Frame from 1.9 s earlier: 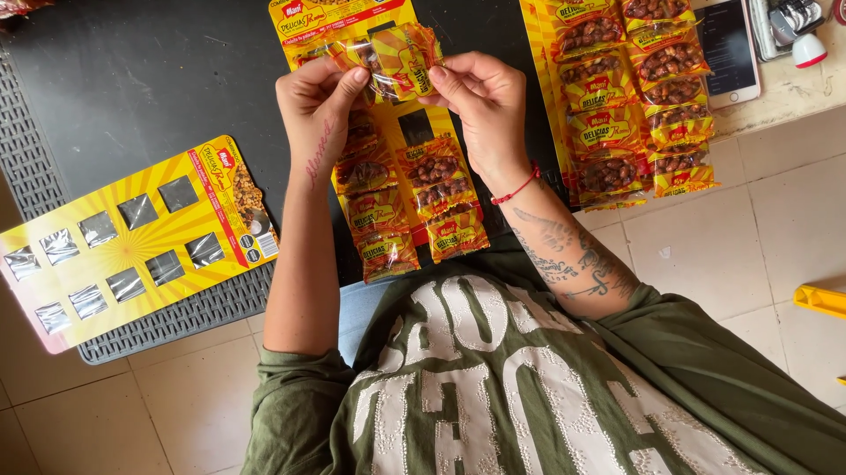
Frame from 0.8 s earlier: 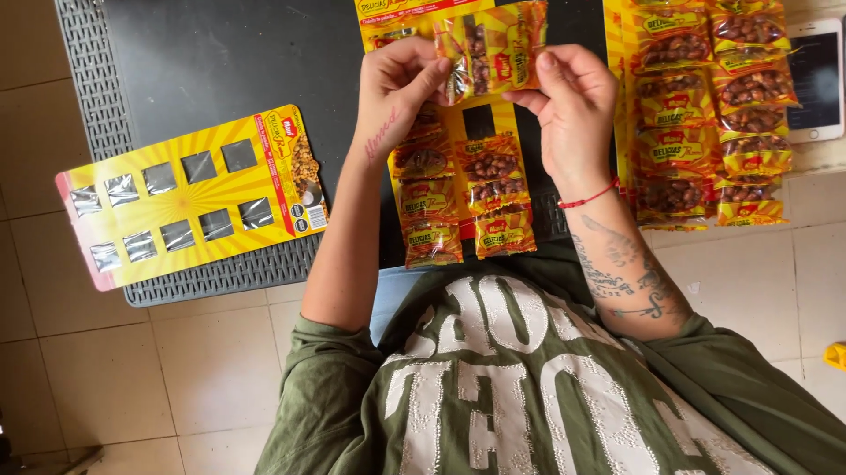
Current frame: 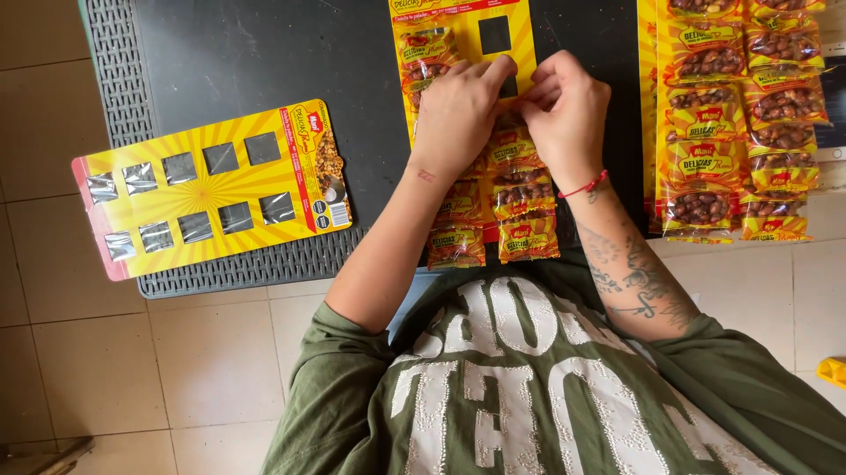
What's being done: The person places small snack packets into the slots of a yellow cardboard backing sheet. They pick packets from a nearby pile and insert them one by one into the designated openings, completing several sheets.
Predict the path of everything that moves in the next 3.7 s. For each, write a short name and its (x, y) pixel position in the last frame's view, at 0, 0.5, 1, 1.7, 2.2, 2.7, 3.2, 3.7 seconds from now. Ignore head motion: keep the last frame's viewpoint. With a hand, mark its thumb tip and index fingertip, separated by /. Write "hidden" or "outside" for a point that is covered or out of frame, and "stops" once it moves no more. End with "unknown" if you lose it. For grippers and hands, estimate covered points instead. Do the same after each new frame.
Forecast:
yellow peanut packet: (516, 139) (520, 150) (519, 154) (518, 154) (521, 159) (516, 152) stops
yellow peanut packet: hidden hidden hidden hidden hidden outside (531, 56) (508, 94)
left hand: (494, 90)/(502, 80) (539, 134)/(530, 117) (538, 137)/(532, 118) (536, 138)/(530, 119) (547, 168)/(534, 132) (492, 66)/(511, 22) (521, 91)/(502, 55) (511, 75)/(499, 58)
right hand: (522, 101)/(534, 86) outside outside (825, 174)/(824, 165) unknown

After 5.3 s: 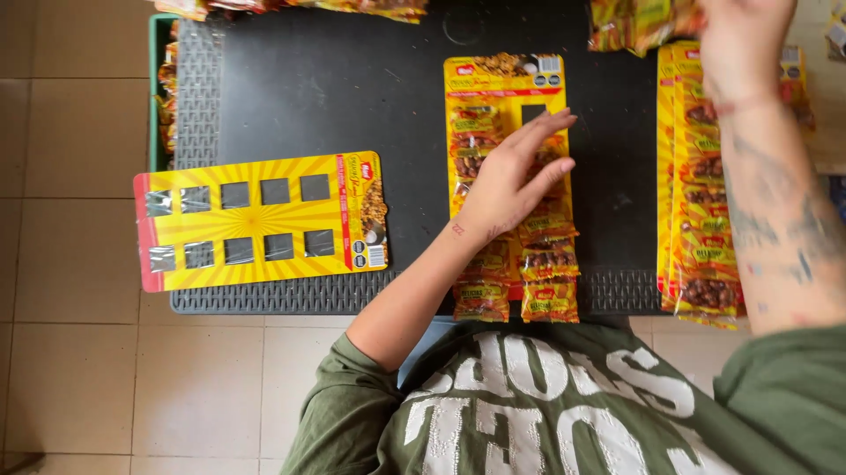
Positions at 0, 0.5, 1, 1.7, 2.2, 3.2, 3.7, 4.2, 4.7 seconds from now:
yellow cardboard backing sheet: (510, 178) (510, 178) (510, 178) (506, 171) (516, 177) (750, 182) (771, 173) stops
yellow cardboard backing sheet: (262, 220) (262, 220) (262, 220) (262, 220) (262, 220) (262, 220) (383, 257) (439, 185) (450, 178)
yellow peanut packet: hidden (556, 135) (624, 109) (536, 123) (536, 123) (536, 123) hidden hidden hidden
left hand: (570, 164)/(573, 119) (535, 132)/(559, 103) (491, 104)/(508, 104) (473, 97)/(450, 73) (472, 92)/(447, 77) (556, 204)/(539, 134) (453, 262)/(464, 225) (485, 204)/(453, 142) (481, 179)/(444, 124)

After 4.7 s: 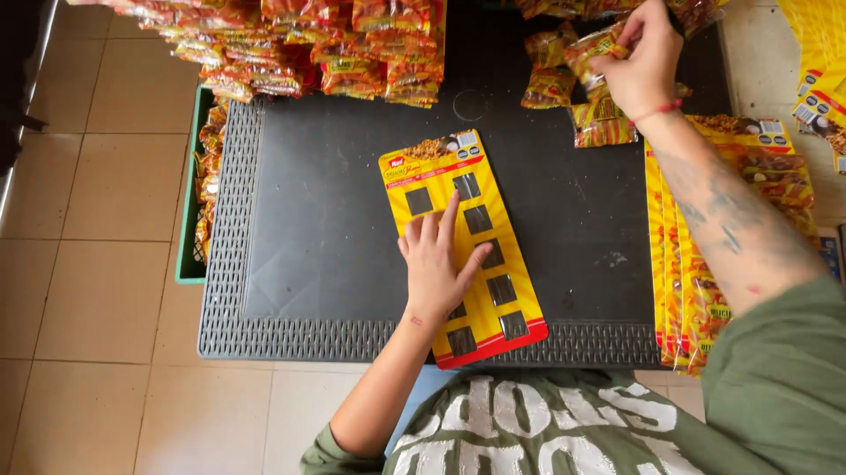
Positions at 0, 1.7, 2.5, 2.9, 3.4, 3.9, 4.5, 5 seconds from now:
yellow peanut packet: (598, 55) (525, 327) (523, 344) stops
yellow peanut packet: hidden hidden (532, 292) (517, 310) (514, 296) (504, 303) stops
yellow peanut packet: hidden hidden (557, 190) (557, 190) (558, 181) (533, 264) (491, 246) (495, 262)
left hand: (490, 245)/(457, 195) (566, 375)/(564, 312) (521, 284)/(524, 276) (496, 289)/(500, 287) (547, 321)/(540, 284) (514, 272)/(502, 268) (452, 235)/(467, 220) (525, 293)/(519, 254)
right hand: (595, 64)/(624, 42) (574, 123)/(604, 106) (523, 289)/(527, 281) (519, 285)/(519, 278) (546, 191)/(548, 178) (550, 249)/(557, 257) (484, 215)/(497, 206) (622, 99)/(638, 100)

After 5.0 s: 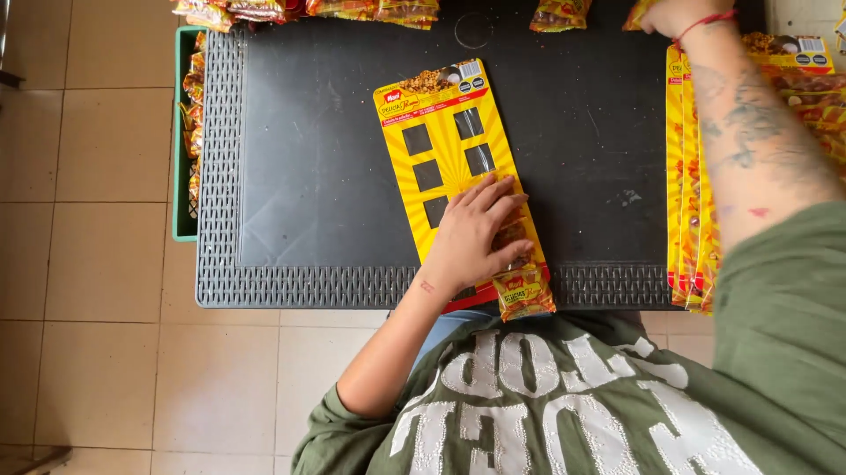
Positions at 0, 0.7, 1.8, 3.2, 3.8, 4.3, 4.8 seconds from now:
yellow peanut packet: (640, 16) (545, 230) (497, 200) (480, 171) stops
yellow peanut packet: hidden hidden hidden (484, 137) (492, 139) (478, 110) (478, 110)
yellow peanut packet: hidden hidden hidden hidden hidden (548, 151) (537, 264)
left hand: (531, 236)/(525, 196) (543, 260)/(522, 251) (479, 180)/(477, 180) (450, 95)/(437, 107) (520, 138)/(489, 108) (509, 122)/(497, 98) (531, 275)/(517, 251)
right hand: (641, 25)/(659, 26) (585, 219)/(584, 200) (496, 169)/(516, 153) (471, 98)/(472, 96) outside (539, 155)/(555, 136) (519, 294)/(532, 245)

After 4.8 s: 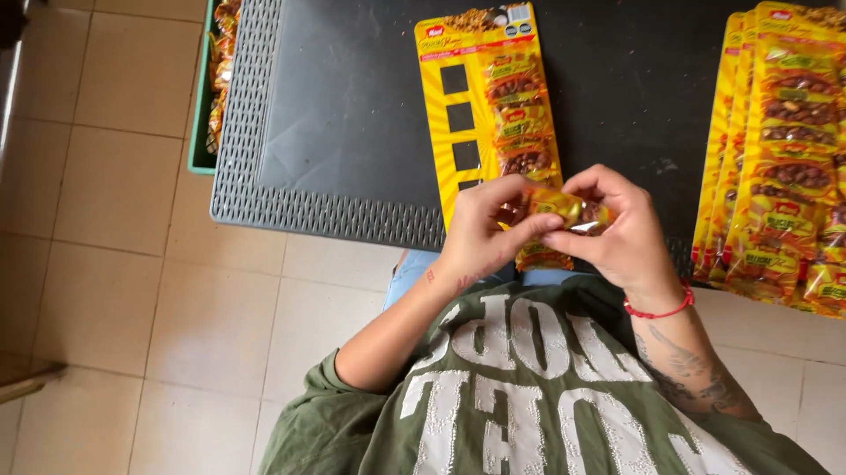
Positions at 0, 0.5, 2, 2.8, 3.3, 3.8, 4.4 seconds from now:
yellow peanut packet: (566, 211) (531, 257) (489, 187) (486, 210) (494, 204) (506, 202) (505, 208)
left hand: (559, 219)/(548, 194) (513, 260)/(505, 233) (526, 214)/(507, 146) (520, 228)/(501, 166) (526, 218)/(513, 156) (535, 219)/(519, 159) (525, 180)/(514, 135)
right hand: (540, 243)/(562, 195) (519, 260)/(532, 231) unknown

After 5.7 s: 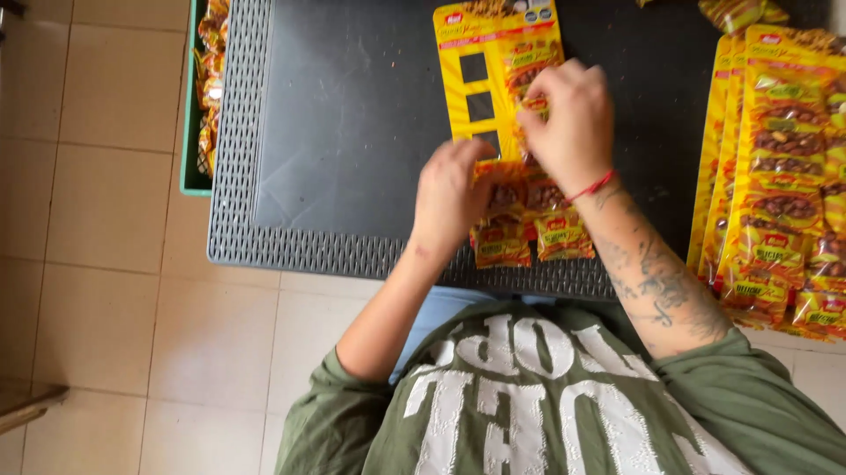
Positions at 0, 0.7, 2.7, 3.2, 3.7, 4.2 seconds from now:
yellow peanut packet: (500, 191) (492, 216) stops
yellow peanut packet: hidden (474, 127) (488, 175) stops
yellow peanut packet: hidden hidden outside (471, 132) (486, 129) (496, 125)
yellow peanut packet: hidden (747, 12) (747, 12) (747, 12) (747, 12) outside
left hand: (493, 174)/(487, 170) (476, 150)/(482, 140) outside (486, 92)/(487, 70) (506, 117)/(497, 93) (523, 144)/(511, 100)
right hand: (537, 107)/(537, 98) (486, 181)/(498, 165) unknown

